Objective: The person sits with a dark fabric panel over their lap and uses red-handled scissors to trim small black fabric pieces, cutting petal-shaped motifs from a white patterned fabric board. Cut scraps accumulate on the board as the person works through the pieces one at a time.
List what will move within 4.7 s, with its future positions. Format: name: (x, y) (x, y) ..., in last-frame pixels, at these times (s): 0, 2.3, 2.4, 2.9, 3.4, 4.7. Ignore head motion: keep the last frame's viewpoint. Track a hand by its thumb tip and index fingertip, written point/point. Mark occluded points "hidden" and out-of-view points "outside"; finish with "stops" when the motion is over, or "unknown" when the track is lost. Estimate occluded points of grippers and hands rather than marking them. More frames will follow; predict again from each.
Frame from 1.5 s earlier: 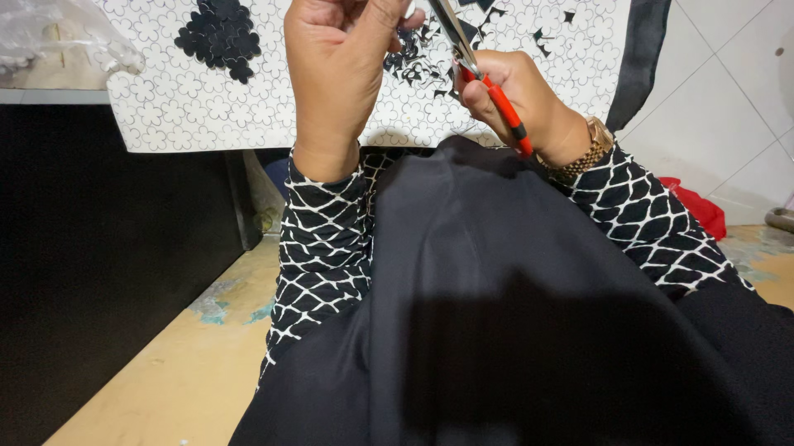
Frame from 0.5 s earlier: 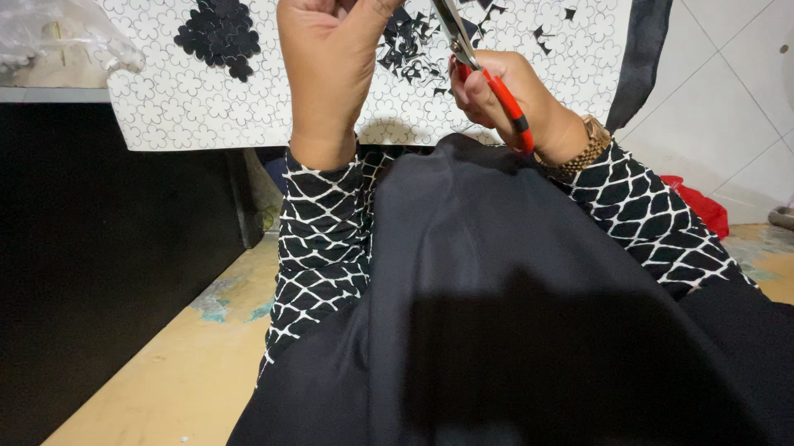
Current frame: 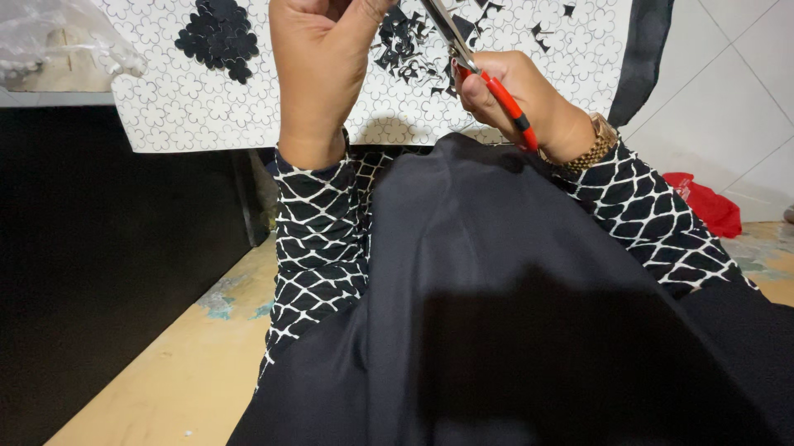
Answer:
red-handled scissors: (473, 67) (541, 26) (543, 17) outside (538, 34) (537, 42)
left hand: outside outside (673, 442)/outside (645, 32)/(655, 24) outside outside
right hand: (465, 83)/(478, 107) outside/(510, 22) outside/(508, 23) (527, 21)/(511, 30) (511, 35)/(507, 62) (502, 48)/(507, 68)

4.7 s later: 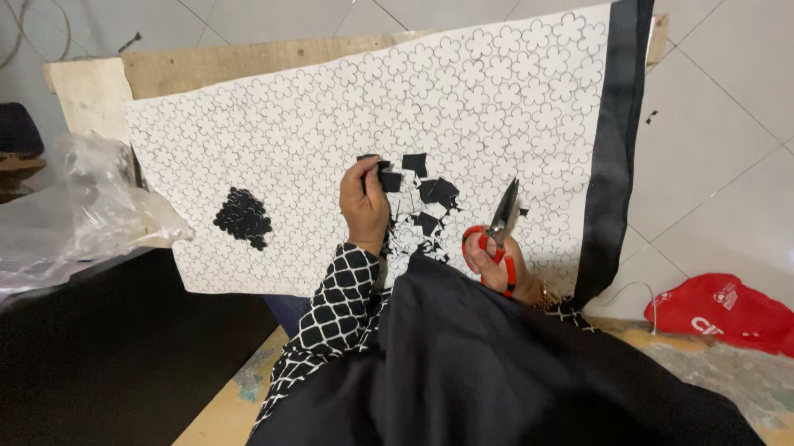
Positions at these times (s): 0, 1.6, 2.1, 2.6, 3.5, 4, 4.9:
red-handled scissors: (495, 235) (504, 222) (474, 231) (447, 291) (450, 296) (395, 299) (386, 311)
small black-and-white fabric piece with flower outline: (373, 162) hidden hidden (341, 306) (353, 302) (298, 308) (315, 314)
right hand: (461, 243)/(471, 252) (479, 212)/(478, 225) (438, 232)/(446, 230) (393, 275)/(393, 264) (387, 292)/(406, 288) (369, 335)/(381, 290) (372, 355)/(381, 300)

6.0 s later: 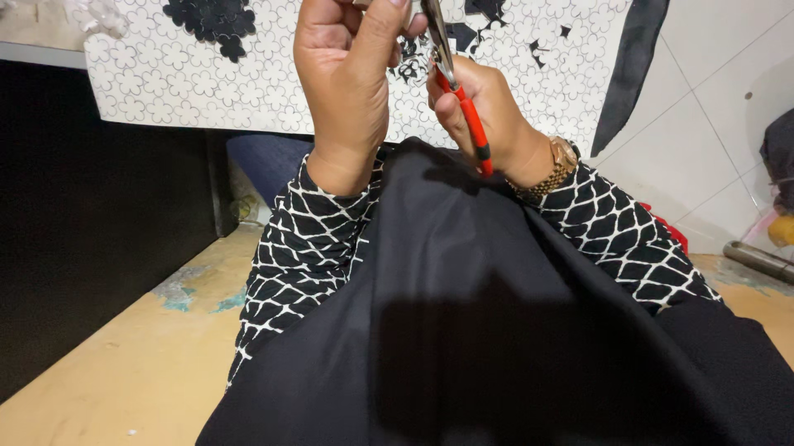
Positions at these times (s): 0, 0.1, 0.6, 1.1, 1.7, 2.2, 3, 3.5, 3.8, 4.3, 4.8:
small black-and-white fabric piece with flower outline: (390, 5) (393, 7) (408, 16) (423, 24) (419, 25) (415, 23) (401, 19) (413, 22) stops
left hand: outside/(388, 4) outside/(389, 2) (395, 1)/(389, 4) (420, 15)/(416, 17) (418, 16)/(412, 18) (403, 13)/(389, 5) outside/(380, 2) (396, 11)/(396, 5) (393, 8)/(396, 9) (391, 16)/(389, 4) (399, 18)/(397, 5)
right hand: (442, 104)/(439, 103) (445, 103)/(439, 104) (447, 107)/(441, 108) (462, 118)/(431, 101) (462, 118)/(436, 101) (456, 116)/(444, 110) (446, 116)/(446, 115) (456, 116)/(440, 110) (458, 115)/(442, 111) (452, 119)/(444, 113) (453, 119)/(439, 108)

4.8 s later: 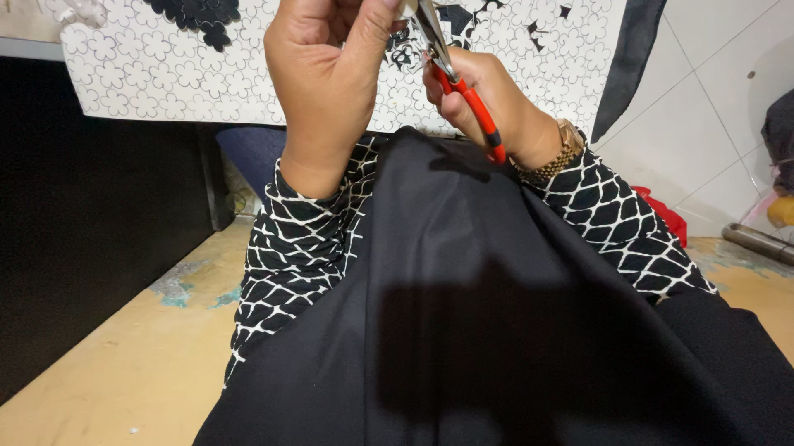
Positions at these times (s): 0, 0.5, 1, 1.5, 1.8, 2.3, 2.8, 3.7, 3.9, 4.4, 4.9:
small black-and-white fabric piece with flower outline: (404, 7) (411, 15) (433, 21) (433, 18) (434, 17) (422, 11) (414, 8) (392, 8) (385, 5) outside (405, 2)
left hand: outside (407, 8)/outside (415, 15)/(418, 6) (415, 6)/(414, 9) (414, 5)/(410, 11) outside/(402, 1) outside/(395, 6) outside (401, 10)/outside outside outside
right hand: (449, 107)/(434, 95) (466, 110)/(439, 101) (472, 108)/(426, 93) (462, 104)/(436, 96) (458, 107)/(444, 99) (456, 102)/(446, 96) (453, 96)/(448, 99) (450, 96)/(451, 103) (451, 92)/(451, 102) (441, 98)/(431, 93) (444, 101)/(432, 93)

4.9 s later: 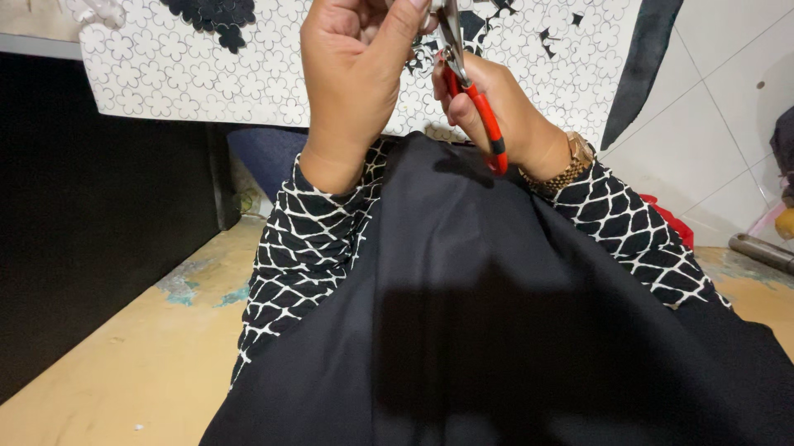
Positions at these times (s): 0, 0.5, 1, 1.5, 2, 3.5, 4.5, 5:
left hand: outside outside/(421, 3) (426, 1)/outside (423, 2)/outside outside (421, 5)/outside (412, 1)/(419, 6) (413, 5)/(420, 11)
right hand: (458, 106)/(444, 98) (460, 101)/(437, 86) (459, 102)/(443, 92) (469, 109)/(430, 82) (465, 103)/(446, 94) (463, 104)/(459, 104) (466, 109)/(463, 110) (464, 108)/(451, 110)

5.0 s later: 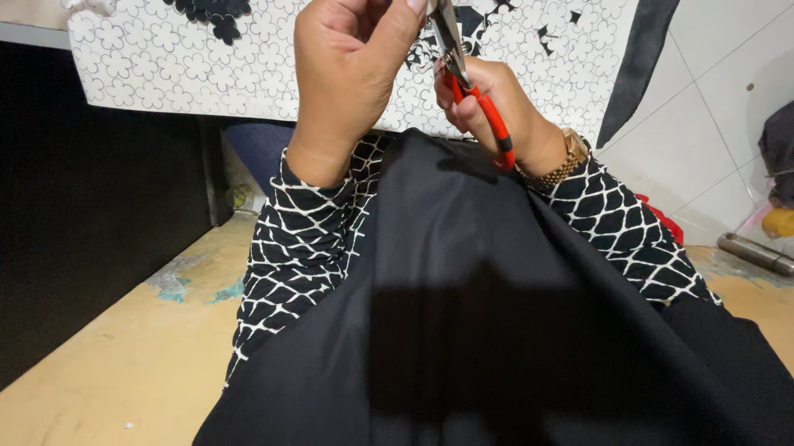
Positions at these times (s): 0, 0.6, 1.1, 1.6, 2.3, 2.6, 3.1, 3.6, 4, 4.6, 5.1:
small black-and-white fabric piece with flower outline: (428, 7) (413, 5) (409, 16) (417, 19) (421, 25) (421, 23) (426, 27) (420, 30) (429, 30) (431, 22) (428, 11)
left hand: outside/(420, 4) outside/(405, 12) (403, 8)/(405, 16) (418, 20)/(413, 29) (420, 27)/(421, 18) (423, 25)/(424, 15) (422, 26)/(424, 35) (420, 30)/(422, 27) (422, 25)/(425, 20) (421, 16)/(416, 10) (414, 10)/(411, 5)
right hand: (464, 103)/(449, 106) (454, 111)/(450, 109) (452, 113)/(450, 111) (459, 114)/(434, 102) (469, 120)/(427, 103) (466, 119)/(433, 101) (473, 123)/(423, 91) (469, 123)/(423, 95) (468, 120)/(432, 105) (460, 102)/(438, 96) (457, 101)/(443, 100)

